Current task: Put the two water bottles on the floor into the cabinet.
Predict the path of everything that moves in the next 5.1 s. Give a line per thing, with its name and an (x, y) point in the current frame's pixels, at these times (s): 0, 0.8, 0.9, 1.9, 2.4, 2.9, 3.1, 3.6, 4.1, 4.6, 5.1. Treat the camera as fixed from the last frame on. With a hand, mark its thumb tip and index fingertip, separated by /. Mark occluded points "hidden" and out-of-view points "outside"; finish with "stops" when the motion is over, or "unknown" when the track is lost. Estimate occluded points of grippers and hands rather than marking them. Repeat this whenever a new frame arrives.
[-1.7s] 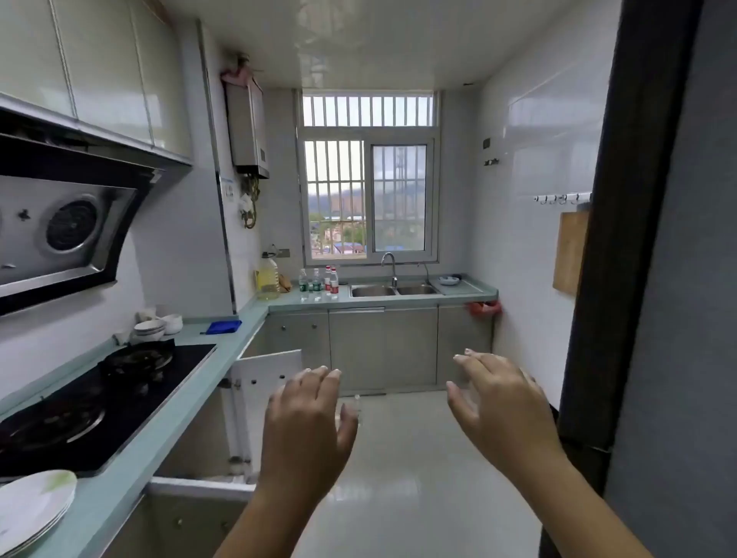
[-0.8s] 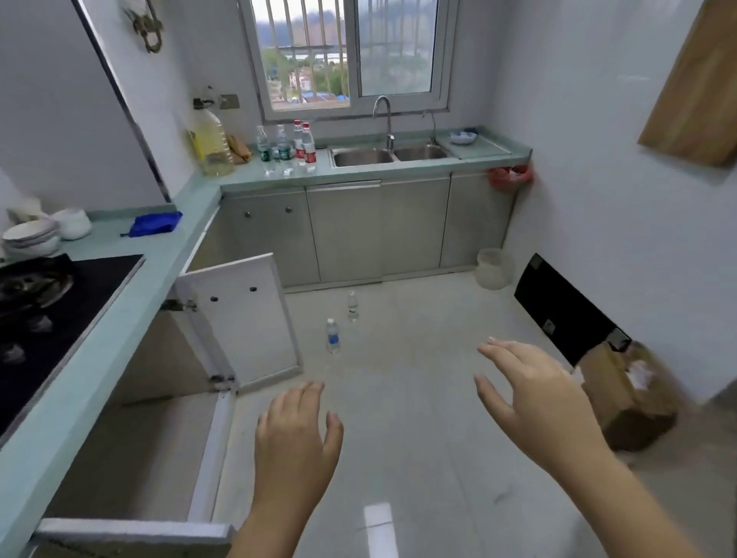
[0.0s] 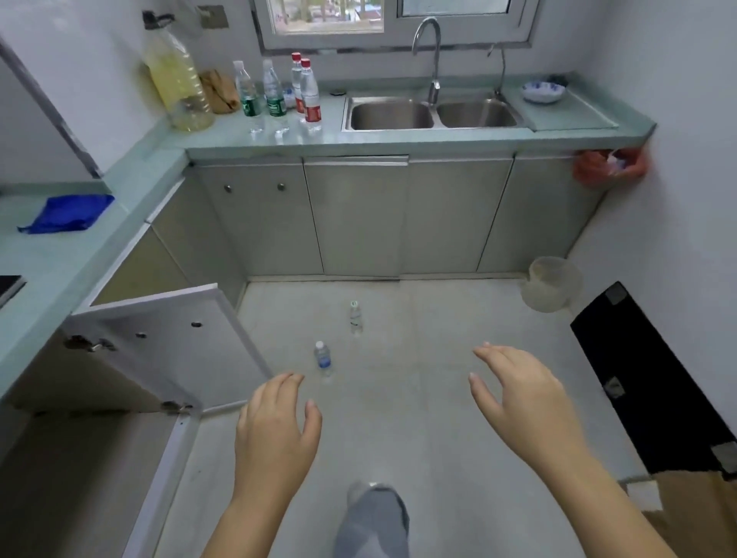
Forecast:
white-capped water bottle with blue label: (324, 358) (324, 358) (324, 358) (323, 360) (326, 356) (314, 307) (307, 294) (271, 355) (150, 537) outside outside
clear water bottle with green-and-white cap: (356, 318) (356, 318) (356, 318) (355, 317) (352, 318) (338, 275) (329, 252) (289, 290) (158, 430) (26, 516) outside
left hand: (308, 406)/(300, 385) (310, 259)/(302, 266) (314, 272)/(306, 277) (332, 349)/(313, 349) (333, 340)/(315, 343) (322, 288)/(300, 289) (317, 272)/(293, 274) (274, 318)/(242, 342) (149, 487)/(99, 544) outside outside
right hand: (474, 381)/(477, 360) (358, 249)/(356, 245) (356, 257)/(352, 253) (355, 311)/(350, 306) (348, 312)/(347, 308) (334, 265)/(329, 260) (325, 242)/(320, 236) (282, 272)/(273, 267) (135, 417)/(118, 415) (5, 519)/outside outside

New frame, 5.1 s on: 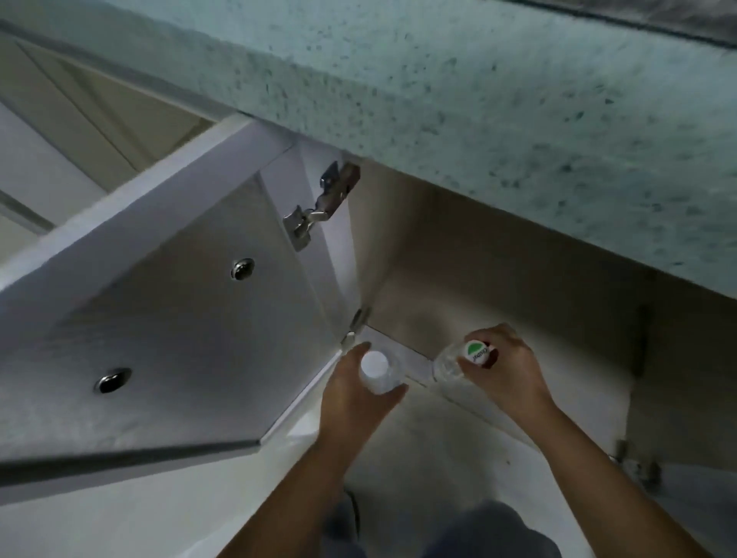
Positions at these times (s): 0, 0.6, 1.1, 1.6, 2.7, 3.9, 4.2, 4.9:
white-capped water bottle with blue label: (381, 372) (399, 320) (393, 298) (390, 297) (392, 289) (385, 292) (386, 292) (390, 284)
clear water bottle with green-and-white cap: (458, 362) (430, 312) (416, 282) (399, 266) stops
left hand: (411, 386)/(374, 343) (413, 319)/(401, 305) (408, 293)/(390, 281) (408, 292)/(391, 281) (407, 289)/(387, 274) (375, 330)/(369, 310) (379, 329)/(372, 307) (404, 299)/(399, 283)
right hand: (464, 364)/(465, 346) (437, 295)/(438, 281) (420, 263)/(423, 249) (396, 251)/(400, 236) (427, 285)/(428, 275) (381, 302)/(393, 280) (381, 304)/(393, 280) (438, 298)/(448, 281)

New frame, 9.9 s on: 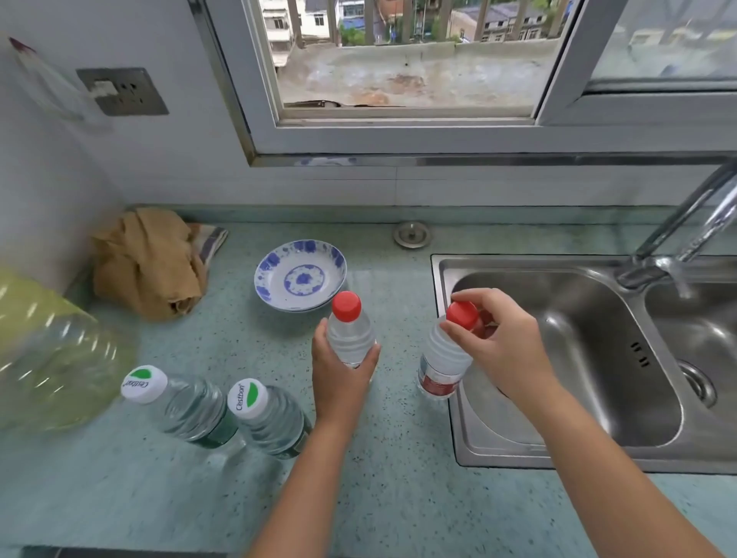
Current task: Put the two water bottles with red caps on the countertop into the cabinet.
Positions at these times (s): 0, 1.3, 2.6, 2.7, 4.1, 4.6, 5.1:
red-capped water bottle: (447, 352) outside hidden hidden hidden hidden hidden
red-capped water bottle: (349, 334) outside hidden hidden hidden hidden hidden
left hand: (381, 345)/(330, 314) outside unknown
right hand: (442, 324)/(451, 297) outside/(387, 522) unknown

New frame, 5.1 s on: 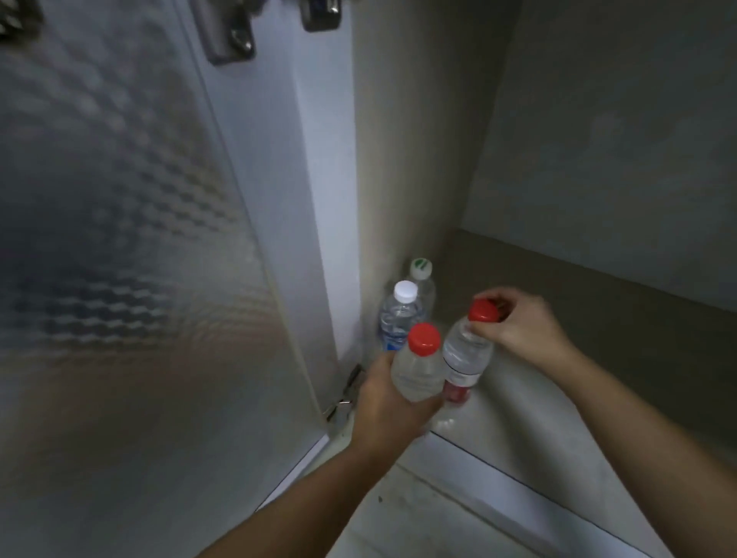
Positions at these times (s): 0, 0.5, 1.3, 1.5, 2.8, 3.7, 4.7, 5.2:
red-capped water bottle: (466, 353) (477, 344) (480, 329) (484, 320) (484, 320) (484, 320) (484, 320) hidden
red-capped water bottle: (418, 368) (406, 346) (400, 356) (416, 358) (444, 350) stops
left hand: (453, 389)/(422, 365) (440, 357)/(404, 328) (431, 367)/(397, 339) (447, 369)/(414, 340) (417, 386)/(411, 348) (430, 363)/(419, 330) (386, 326)/(361, 306) unknown
right hand: (467, 326)/(469, 298) (460, 302)/(466, 282) (452, 292)/(455, 265) (461, 300)/(467, 263) (441, 326)/(448, 313) (453, 331)/(459, 307) (571, 355)/(561, 323) unknown

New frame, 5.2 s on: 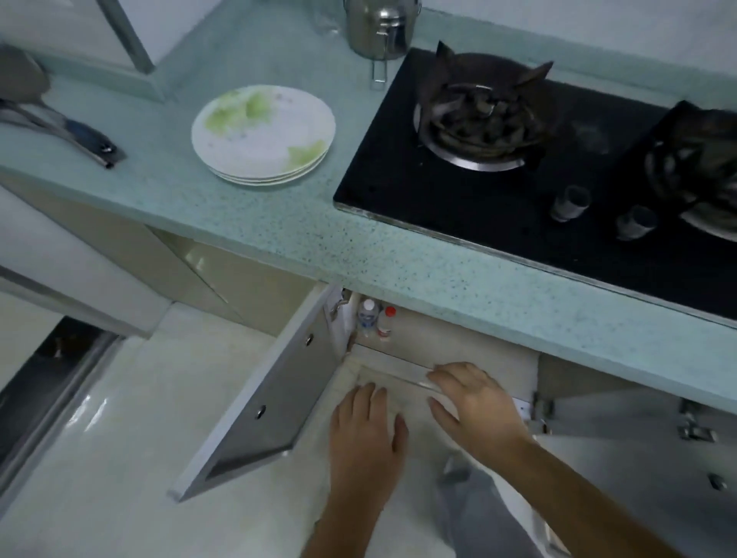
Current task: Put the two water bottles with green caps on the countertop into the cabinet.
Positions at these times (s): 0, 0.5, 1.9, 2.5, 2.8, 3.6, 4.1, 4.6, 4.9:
left hand: (400, 421)/(386, 405) (524, 463)/(496, 417) unknown
right hand: (434, 404)/(432, 387) outside unknown

